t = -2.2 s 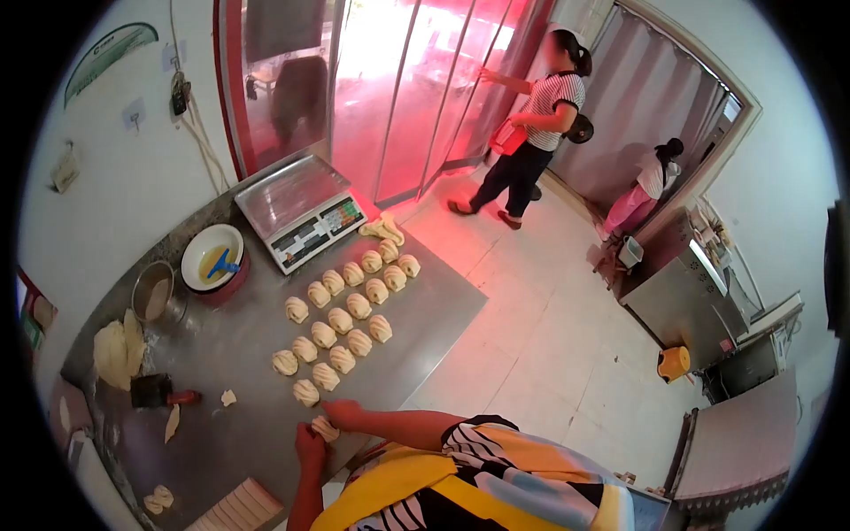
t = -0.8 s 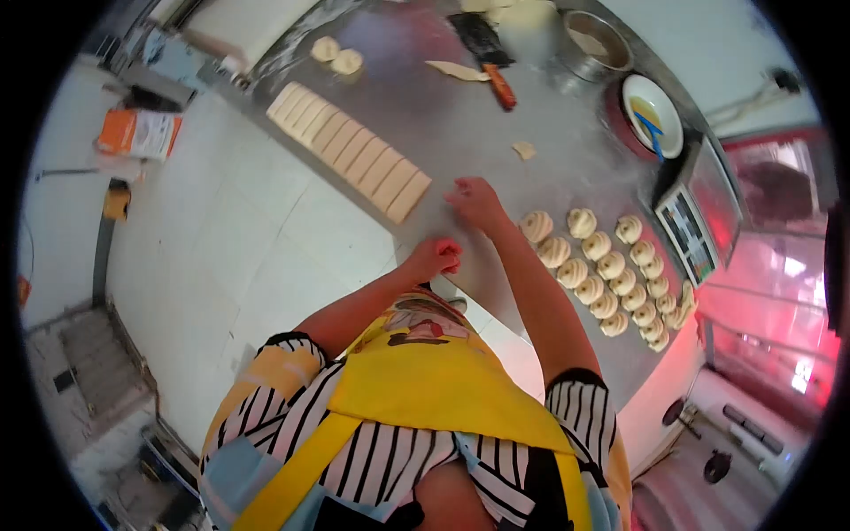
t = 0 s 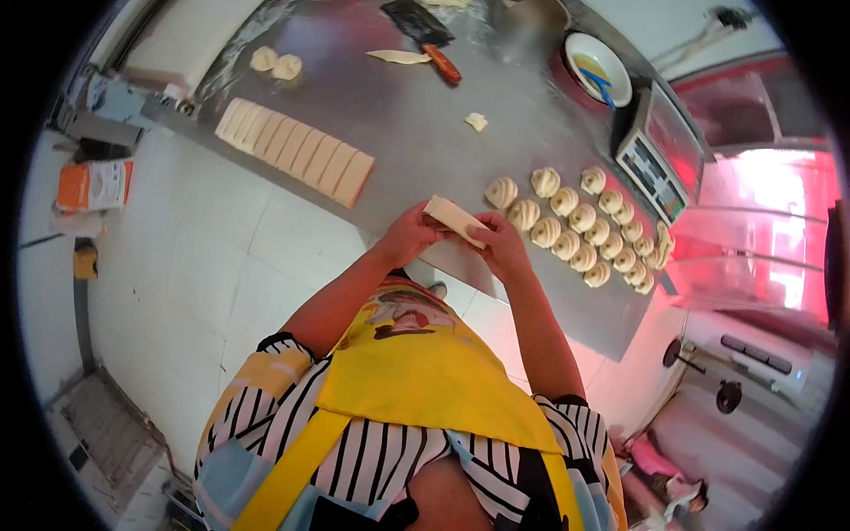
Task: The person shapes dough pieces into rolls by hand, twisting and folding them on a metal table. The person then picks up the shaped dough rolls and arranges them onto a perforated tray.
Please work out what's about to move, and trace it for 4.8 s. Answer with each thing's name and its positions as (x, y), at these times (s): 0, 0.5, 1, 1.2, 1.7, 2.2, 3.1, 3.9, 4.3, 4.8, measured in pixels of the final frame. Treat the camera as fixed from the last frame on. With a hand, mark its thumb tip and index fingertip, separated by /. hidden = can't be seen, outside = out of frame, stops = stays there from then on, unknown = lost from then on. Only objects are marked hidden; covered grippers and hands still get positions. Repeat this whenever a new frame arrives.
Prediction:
layered dough piece: (457, 222) (474, 239) (471, 245) (487, 254) (488, 253) (477, 238) (473, 244) (477, 172) stops
layered dough piece: (353, 179) (353, 179) (353, 179) (353, 179) (353, 179) (353, 179) (353, 179) (353, 179) (352, 179) (425, 186)
left hand: (442, 226)/(451, 206) (460, 221)/(465, 229) (463, 234)/(464, 229) (473, 268)/(476, 258) (482, 247)/(485, 232) (466, 236)/(468, 226) (463, 243)/(461, 233) (467, 171)/(468, 162) (398, 233)/(400, 227) (409, 188)/(414, 174)
right hand: (471, 228)/(472, 219) (487, 256)/(492, 234) (481, 272)/(481, 250) (492, 243)/(494, 234) (498, 235)/(484, 239) (487, 236)/(481, 243) (483, 250)/(489, 243) (502, 265)/(501, 266) (363, 171)/(373, 148) (438, 189)/(441, 180)

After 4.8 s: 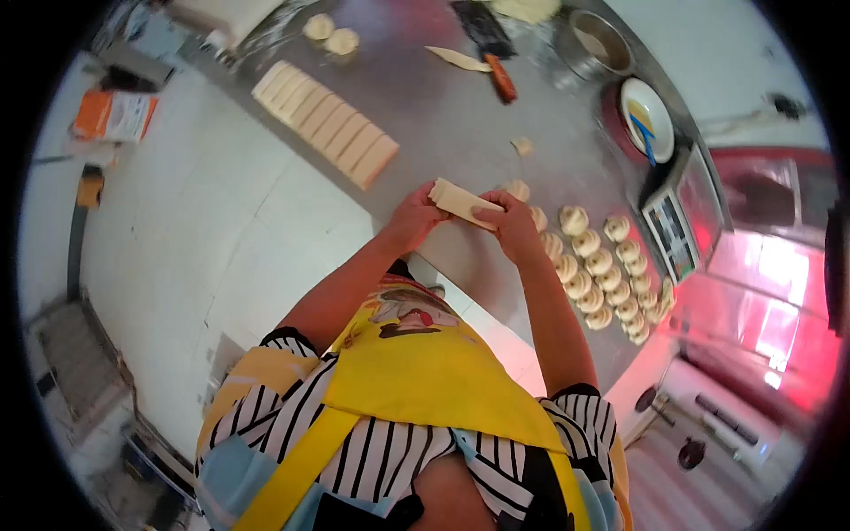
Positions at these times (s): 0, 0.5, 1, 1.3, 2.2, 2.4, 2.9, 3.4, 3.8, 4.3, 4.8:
layered dough piece: (465, 204) (510, 248) (484, 291) (463, 283) (503, 237) (506, 252) (505, 267) (521, 291) (538, 313) (530, 306) (524, 302)
left hand: (448, 201)/(456, 188) (518, 236)/(523, 242) (510, 264)/(511, 285) (482, 253)/(490, 278) (494, 221)/(495, 224) (500, 242)/(500, 244) (493, 255)/(493, 248) (519, 287)/(524, 277) (548, 315)/(549, 313) (529, 300)/(534, 298) (528, 303)/(532, 295)
right hand: (477, 209)/(479, 200) (509, 271)/(518, 259) (513, 283)/(508, 267) (493, 280)/(491, 261) (508, 267)/(521, 235) (519, 270)/(529, 253) (515, 294)/(520, 271) (532, 277)/(520, 273) (549, 307)/(533, 317) (536, 320)/(537, 318) (525, 311)/(538, 305)

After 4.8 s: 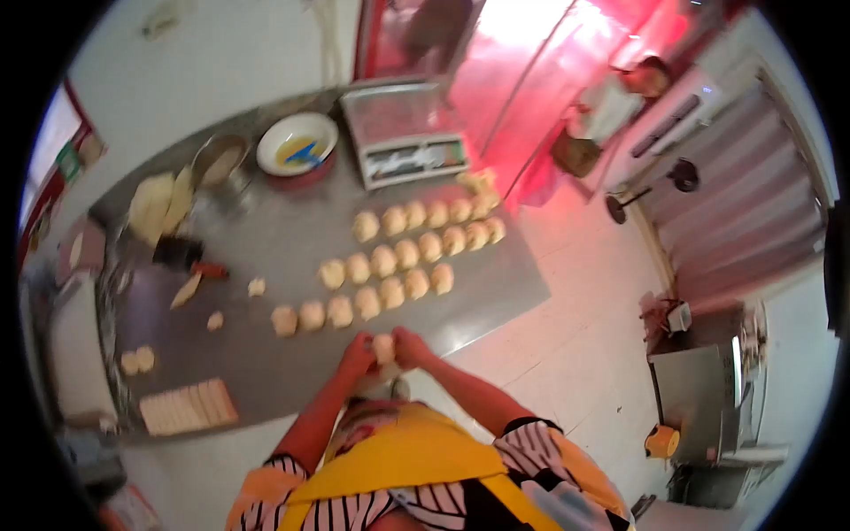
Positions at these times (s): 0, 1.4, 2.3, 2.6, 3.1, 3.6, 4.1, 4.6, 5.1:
layered dough piece: (384, 348) (446, 309) stops
layered dough piece: (223, 401) (223, 401) (217, 389) (253, 371) (273, 417) (237, 402) (261, 381) (273, 382) (298, 379)
small dough scrap: hidden hidden hidden hidden (302, 379) (221, 301) stops
left hand: (376, 351)/(373, 342) (365, 362)/(362, 356) (220, 394)/(220, 379) (248, 369)/(258, 360) (257, 392)/(285, 408) (220, 394)/(226, 394) (247, 376)/(258, 377) (260, 381)/(261, 373) (279, 383)/(269, 371)
right hand: (393, 350)/(395, 335) (467, 301)/(466, 297) (216, 391)/(214, 372) (277, 371)/(275, 347) (279, 404)/(271, 397) (238, 348)/(232, 325) (266, 386)/(246, 372) (289, 400)/(269, 384) (290, 363)/(289, 372)

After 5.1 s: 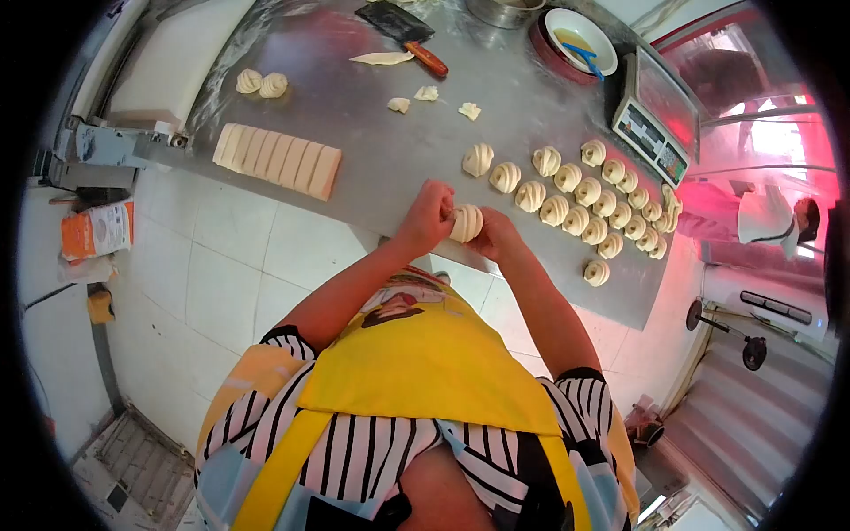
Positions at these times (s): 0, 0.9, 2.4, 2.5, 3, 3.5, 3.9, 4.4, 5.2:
layered dough piece: (465, 223) (465, 232) (582, 260) stops
layered dough piece: (324, 173) (324, 173) (324, 173) (324, 173) (318, 178) (439, 201) (468, 223) (484, 226) (474, 227)
left hand: (456, 214)/(456, 195) (458, 230)/(457, 223) (488, 253)/(486, 248) (440, 242)/(440, 241) (359, 203)/(363, 195) (428, 189)/(435, 189) (452, 211)/(453, 196) (468, 244)/(475, 235) (463, 227)/(463, 215)
right hand: (471, 204)/(459, 209) (476, 234)/(478, 228) (519, 231)/(513, 231) (446, 193)/(442, 194) (319, 172)/(328, 152) (445, 207)/(451, 197) (478, 220)/(476, 206) (488, 212)/(485, 208) (486, 220)/(477, 224)

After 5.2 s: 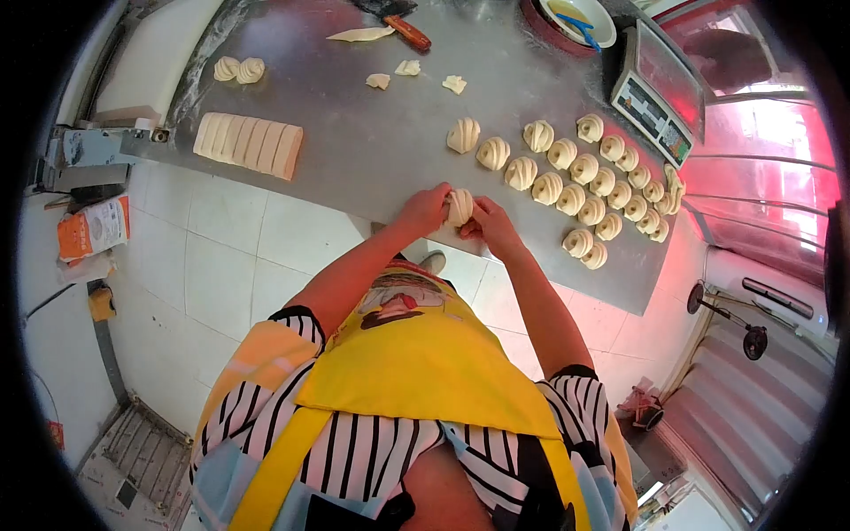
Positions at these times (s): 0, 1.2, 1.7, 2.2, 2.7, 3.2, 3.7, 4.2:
layered dough piece: (460, 207) (510, 232) (556, 232) stops
layered dough piece: (287, 151) (287, 151) (287, 151) (285, 155) (350, 154) (413, 179) (414, 184) (437, 206)
left hand: (447, 207)/(448, 195) (500, 227)/(498, 220) (519, 234)/(518, 219) (332, 220)/(337, 217) (340, 156)/(345, 140) (403, 167)/(416, 173) (412, 181)/(418, 169) (427, 212)/(430, 199)
right hand: (471, 200)/(463, 204) (525, 246)/(531, 228) (531, 260)/(526, 252) (284, 144)/(298, 119) (362, 149)/(371, 136) (431, 196)/(431, 170) (434, 221)/(422, 181) (446, 186)/(439, 189)

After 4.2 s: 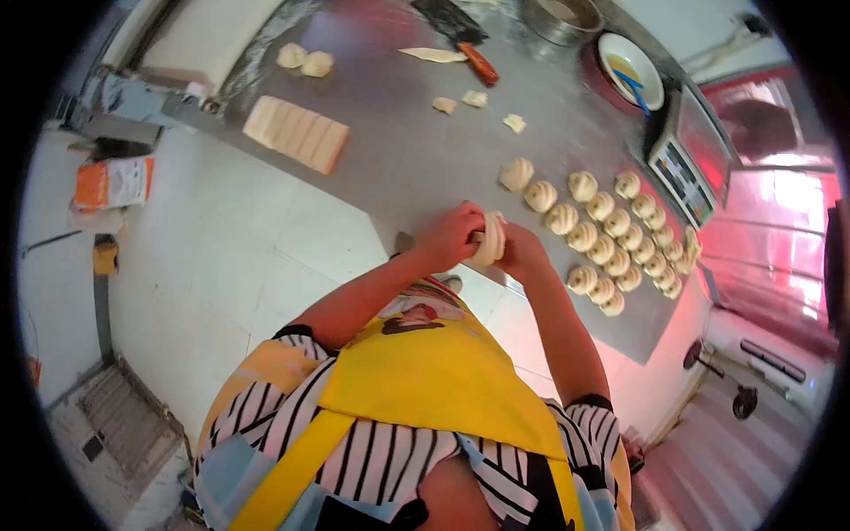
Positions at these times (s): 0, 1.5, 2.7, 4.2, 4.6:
layered dough piece: (490, 239) (490, 228) (570, 262) stops
layered dough piece: (331, 147) (331, 147) (331, 147) (479, 218) (467, 243)
left hand: (480, 243)/(484, 231) (478, 228)/(478, 217) (488, 248)/(492, 230) (489, 186)/(506, 207) (489, 213)/(491, 243)
right hand: (499, 221)/(491, 222) (499, 231)/(505, 225) (518, 256)/(514, 251) (521, 229)/(528, 208) (498, 243)/(498, 221)

